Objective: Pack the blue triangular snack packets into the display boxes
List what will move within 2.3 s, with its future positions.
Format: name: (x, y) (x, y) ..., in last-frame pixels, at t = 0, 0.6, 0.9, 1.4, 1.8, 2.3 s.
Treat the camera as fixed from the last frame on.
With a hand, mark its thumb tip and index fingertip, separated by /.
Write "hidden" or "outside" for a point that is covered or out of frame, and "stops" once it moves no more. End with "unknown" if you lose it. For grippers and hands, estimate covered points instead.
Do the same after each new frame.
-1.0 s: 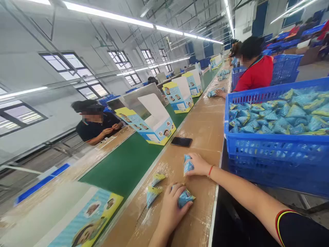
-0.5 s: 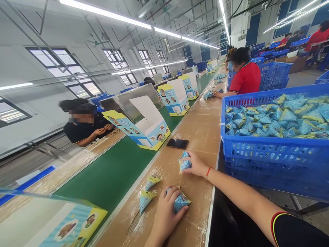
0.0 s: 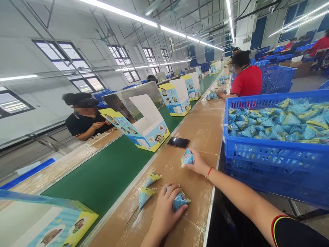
left hand: (184, 203)/(183, 192) (185, 205)/(183, 192) (184, 204)/(183, 192) (183, 204)/(181, 190) (184, 203)/(182, 191) (192, 208)/(186, 190)
right hand: (181, 167)/(184, 152) (187, 162)/(187, 154) (184, 164)/(186, 154) (181, 166)/(185, 154) stops

